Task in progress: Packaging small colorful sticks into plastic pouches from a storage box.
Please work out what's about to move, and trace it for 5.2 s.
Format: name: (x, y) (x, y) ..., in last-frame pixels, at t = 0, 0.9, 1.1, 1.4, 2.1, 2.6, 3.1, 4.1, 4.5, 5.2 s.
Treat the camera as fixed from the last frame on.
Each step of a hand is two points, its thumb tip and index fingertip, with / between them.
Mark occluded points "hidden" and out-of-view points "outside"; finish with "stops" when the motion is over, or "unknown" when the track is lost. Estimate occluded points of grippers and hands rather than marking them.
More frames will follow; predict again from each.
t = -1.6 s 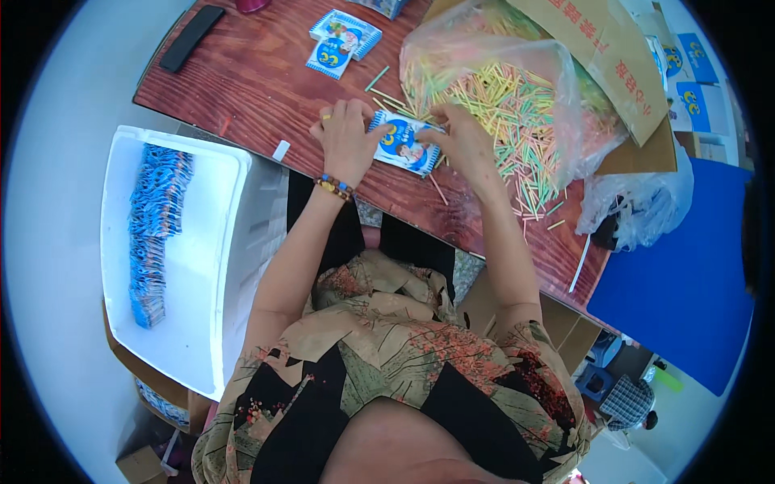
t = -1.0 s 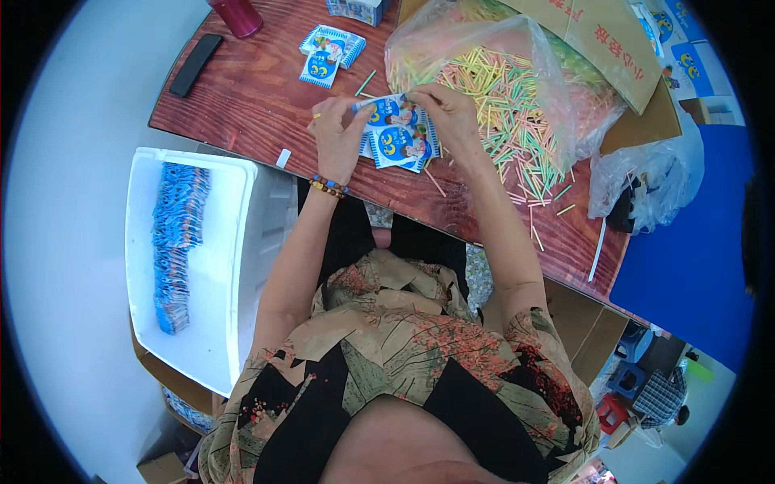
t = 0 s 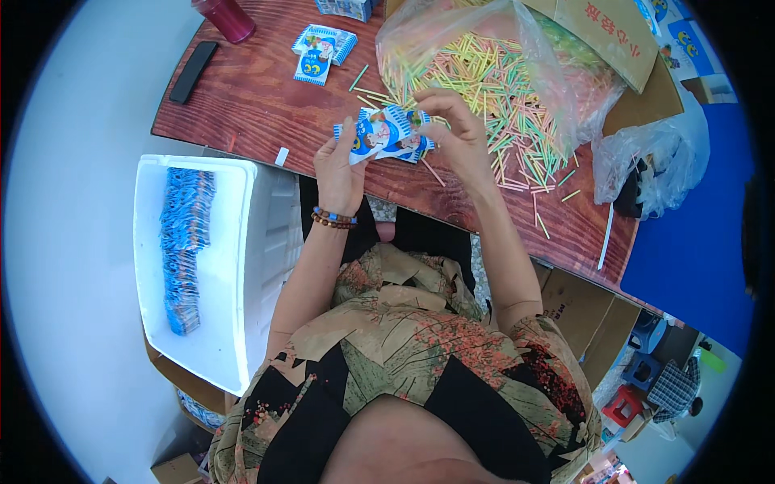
blue and white plastic pouch: (375, 133) (366, 143) (364, 139) (366, 144) (373, 144) (383, 140) (434, 92) (409, 92) (411, 87) (377, 68)
bunch of colorful sticks: hidden hidden hidden hidden (488, 57) (502, 58) (493, 73) (462, 75) (450, 71) hidden
left hand: (348, 123)/(363, 123) (341, 132)/(356, 137) (339, 130)/(353, 135) (345, 135)/(357, 137) (350, 135)/(360, 133) (359, 132)/(371, 130) (407, 82)/(422, 78) (381, 84)/(401, 81) (389, 78)/(410, 74) (356, 74)/(378, 62)
right hand: (419, 124)/(419, 117) (460, 90)/(470, 70) (459, 81)/(466, 67) (467, 79)/(475, 67) (482, 68)/(488, 51) (492, 55)/(480, 52) (482, 65)/(463, 63) (448, 62)/(425, 44) (446, 60)/(429, 40) (433, 16)/(409, 2)

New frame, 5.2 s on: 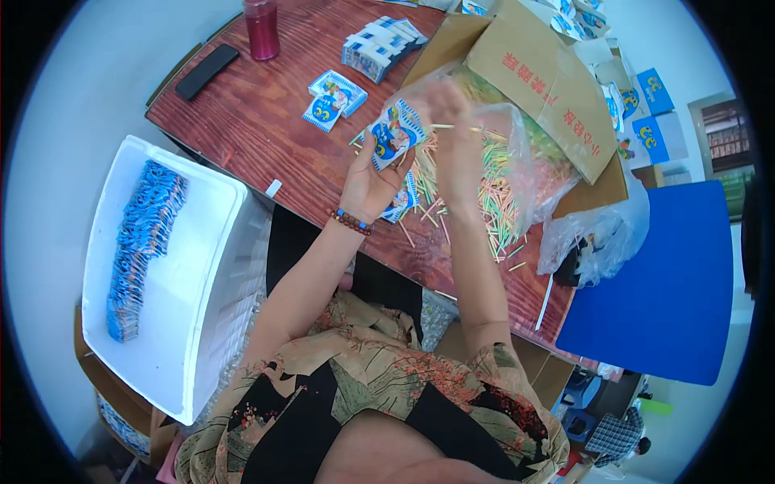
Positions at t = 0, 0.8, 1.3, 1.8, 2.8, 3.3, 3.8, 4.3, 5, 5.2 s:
blue and white plastic pouch: (395, 133) (320, 114) (325, 108) stops
blue and white plastic pouch: hidden hidden (391, 192) (380, 179) (366, 180) (368, 186) (369, 183) (377, 192) (353, 193) (355, 197)
left hand: (369, 131)/(388, 126) (295, 132)/(285, 125) (365, 175)/(348, 156) (363, 174)/(353, 170) (349, 173)/(355, 167) (349, 175)/(354, 170) (337, 171)/(350, 173) (350, 178)/(363, 179) (325, 178)/(339, 191) (328, 182)/(343, 194)
right hand: (461, 108)/(440, 86) (332, 105)/(339, 104) (402, 154)/(407, 156) (427, 214)/(436, 206) (383, 182)/(383, 185) (385, 180)/(381, 180) (395, 193)/(401, 174) (382, 214)/(373, 188) (473, 172)/(471, 167) (482, 158)/(491, 163)

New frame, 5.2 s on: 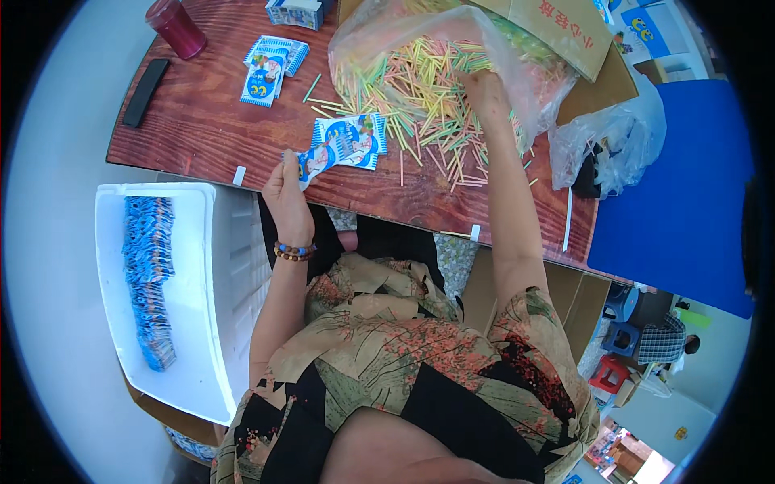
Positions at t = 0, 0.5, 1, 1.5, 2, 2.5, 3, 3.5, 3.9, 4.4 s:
blue and white plastic pouch: (317, 160) (320, 162) (319, 163) (334, 136) (337, 123) (340, 128) (348, 108) (346, 90) (314, 81) (276, 95)
bunch of colorful sticks: hidden hidden (448, 51) (466, 53) (426, 77) (399, 95) (389, 87) (369, 65) hidden hidden
left hand: (285, 154)/(306, 159) (291, 155)/(308, 159) (293, 156)/(310, 158) (300, 139)/(318, 142) (297, 123)/(324, 129) (300, 127)/(329, 131) (309, 109)/(334, 107) (313, 98)/(334, 95) (292, 101)/(306, 88) (269, 112)/(268, 100)
right hand: (456, 75)/(469, 78) (433, 70)/(455, 69) (441, 59)/(451, 62) (453, 52)/(444, 57) (422, 65)/(385, 63) (389, 85)/(357, 73) (377, 76)/(355, 59) (392, 67)/(385, 37) (349, 63)/(335, 54) (286, 88)/(284, 85)

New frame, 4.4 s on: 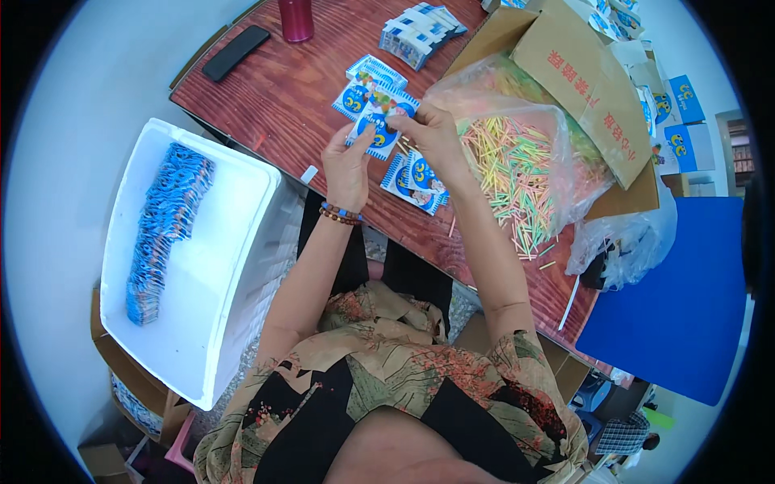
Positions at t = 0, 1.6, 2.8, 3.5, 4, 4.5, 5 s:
blue and white plastic pouch: (383, 120) (354, 107) stops
blue and white plastic pouch: hidden (421, 168) (415, 198) (421, 208) (410, 196) stops
left hand: (366, 130)/(368, 119) (410, 170)/(391, 154) (401, 183)/(411, 180) (398, 183)/(411, 192) (404, 187)/(405, 183) (402, 181)/(406, 177) (395, 177)/(398, 175)
right hand: (392, 118)/(388, 113) (450, 182)/(458, 179) (440, 197)/(435, 195) (440, 203)/(434, 198) (428, 201)/(425, 198) (438, 191)/(433, 192) (430, 194)/(432, 201)

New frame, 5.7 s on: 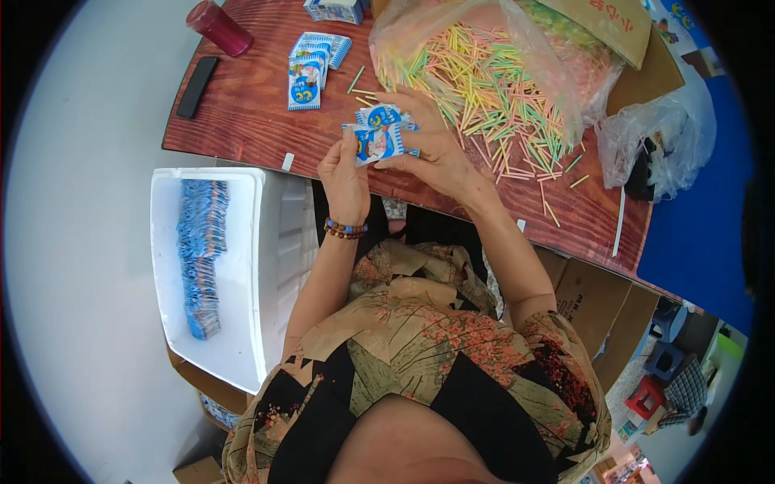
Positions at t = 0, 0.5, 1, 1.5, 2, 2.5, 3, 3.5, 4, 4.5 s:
blue and white plastic pouch: (375, 142) (381, 144) (361, 148) (358, 148) (367, 146) (364, 148) (368, 144) stops
bunch of colorful sticks: hidden hidden hidden hidden hidden (493, 63) (500, 65) (468, 71) (495, 73) (495, 70)
left hand: (342, 134)/(361, 136) (347, 136)/(368, 139) (331, 142)/(348, 147) (330, 146)/(346, 149) (333, 145)/(350, 147) stops
right hand: (387, 164)/(384, 140) (391, 167)/(389, 150) (457, 120)/(452, 107) (477, 95)/(481, 75) (476, 95)/(484, 80) (486, 73)/(497, 73) (489, 70)/(488, 70) (461, 75)/(473, 79) (489, 67)/(481, 67) (490, 65)/(481, 64)

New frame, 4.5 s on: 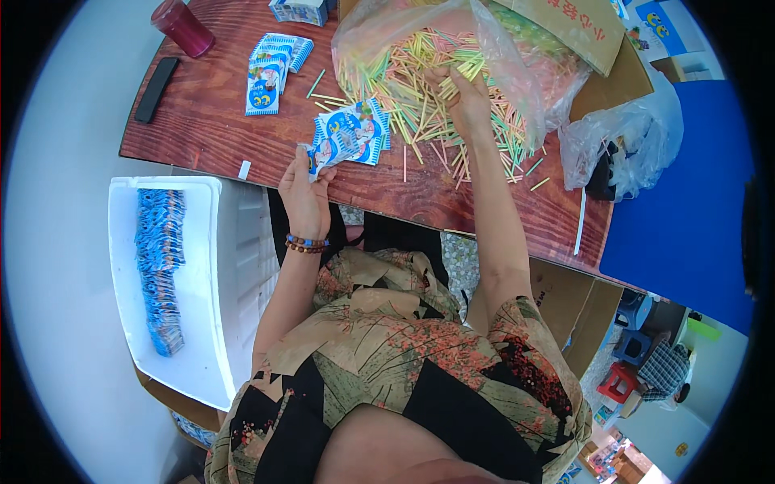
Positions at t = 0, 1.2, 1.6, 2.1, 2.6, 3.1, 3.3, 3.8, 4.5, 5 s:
blue and white plastic pouch: (331, 150) (356, 121) (384, 98) (398, 85) (378, 73) (380, 64) (381, 69) (354, 70) (271, 105) (266, 91)
bunch of colorful sticks: (460, 75) (417, 98) (439, 79) hidden hidden hidden hidden hidden hidden hidden
left hand: (297, 151)/(313, 155) (327, 119)/(348, 118) (349, 92)/(367, 88) (371, 80)/(386, 82) (352, 72)/(374, 68) (354, 70)/(369, 60) (354, 71)/(368, 63) (328, 79)/(339, 69) (271, 110)/(264, 101) (281, 111)/(244, 96)
right hand: (456, 70)/(446, 69) (417, 83)/(383, 66) (433, 70)/(402, 56) (438, 45)/(412, 33) (414, 30)/(393, 20) (438, 47)/(428, 38) (425, 47)/(425, 32) (379, 66)/(384, 59) (293, 81)/(304, 94) (316, 62)/(329, 57)

